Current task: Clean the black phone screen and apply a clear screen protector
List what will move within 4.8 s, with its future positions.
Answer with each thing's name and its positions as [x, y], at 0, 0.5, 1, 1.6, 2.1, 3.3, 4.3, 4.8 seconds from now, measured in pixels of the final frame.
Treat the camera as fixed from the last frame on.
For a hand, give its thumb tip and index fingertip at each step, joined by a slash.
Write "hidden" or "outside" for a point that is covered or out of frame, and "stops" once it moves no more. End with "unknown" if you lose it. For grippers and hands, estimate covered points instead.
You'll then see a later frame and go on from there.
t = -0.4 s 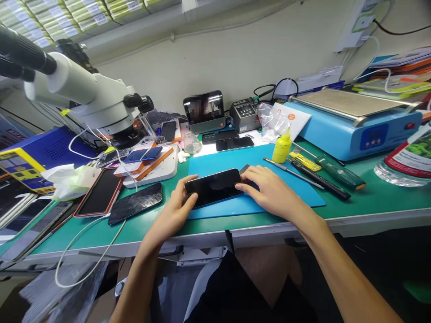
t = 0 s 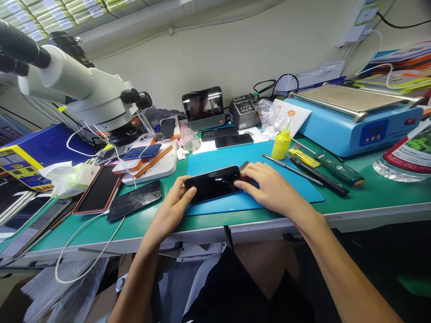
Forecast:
black smartphone: [213, 184] [212, 184] [213, 183] [215, 185] [218, 185] [220, 187] stops
left hand: [195, 185]/[196, 179] [196, 189]/[196, 174] [204, 196]/[192, 172] [203, 196]/[196, 176] [197, 204]/[199, 186] [194, 203]/[201, 189] [180, 196]/[202, 193] [176, 197]/[202, 195]
right hand: [235, 181]/[240, 184] [234, 182]/[240, 183] [234, 180]/[236, 180] [240, 172]/[234, 172] [241, 175]/[232, 172] [244, 176]/[233, 174] stops

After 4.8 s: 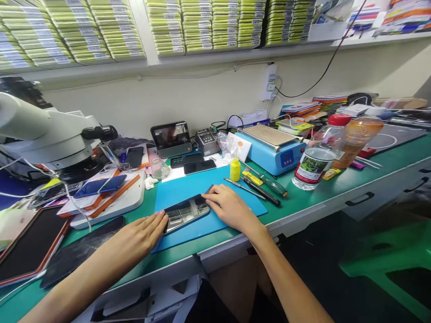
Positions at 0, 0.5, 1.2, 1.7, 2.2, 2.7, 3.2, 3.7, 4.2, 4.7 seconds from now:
left hand: [138, 232]/[168, 223] [144, 231]/[165, 220] [152, 233]/[165, 219] [153, 230]/[167, 218] [160, 233]/[167, 219] [160, 233]/[167, 218] [159, 233]/[165, 216] [159, 234]/[163, 216] [156, 230]/[162, 214] [152, 211]/[158, 211]
right hand: [206, 200]/[198, 198] [205, 199]/[196, 198] [204, 200]/[197, 197] [205, 200]/[198, 196] [205, 199]/[198, 197] [205, 199]/[198, 197] [204, 199]/[196, 197] [195, 210]/[195, 197] [196, 205]/[195, 196] [195, 194]/[195, 197]

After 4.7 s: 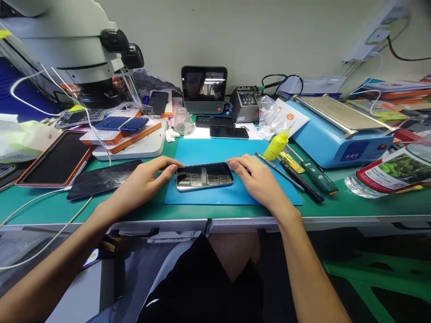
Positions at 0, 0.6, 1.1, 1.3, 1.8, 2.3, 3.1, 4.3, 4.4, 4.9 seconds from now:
clear screen protector: [205, 175] [203, 163] [204, 169] [204, 169] [205, 169] [205, 172] stops
left hand: [179, 167]/[182, 168] [179, 156]/[183, 165] [182, 172]/[182, 161] [181, 172]/[182, 163] [182, 174]/[184, 166] [183, 181]/[183, 157] [184, 185]/[179, 154] stops
right hand: [228, 163]/[224, 166] [225, 152]/[224, 161] [222, 165]/[221, 158] [224, 165]/[222, 157] [224, 165]/[221, 157] [223, 173]/[221, 158] [224, 170]/[222, 162] [220, 182]/[219, 159] stops

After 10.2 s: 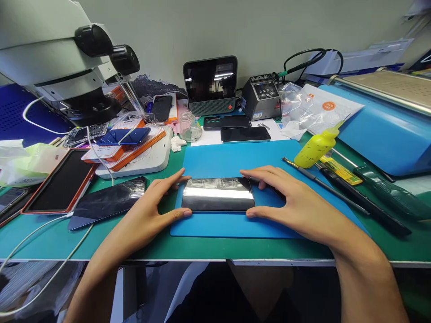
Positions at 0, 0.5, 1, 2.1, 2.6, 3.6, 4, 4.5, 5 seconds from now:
left hand: [190, 206]/[182, 168] [190, 206]/[182, 169] [189, 206]/[184, 169] [188, 203]/[179, 166] [191, 203]/[182, 167] [184, 208]/[174, 172] stops

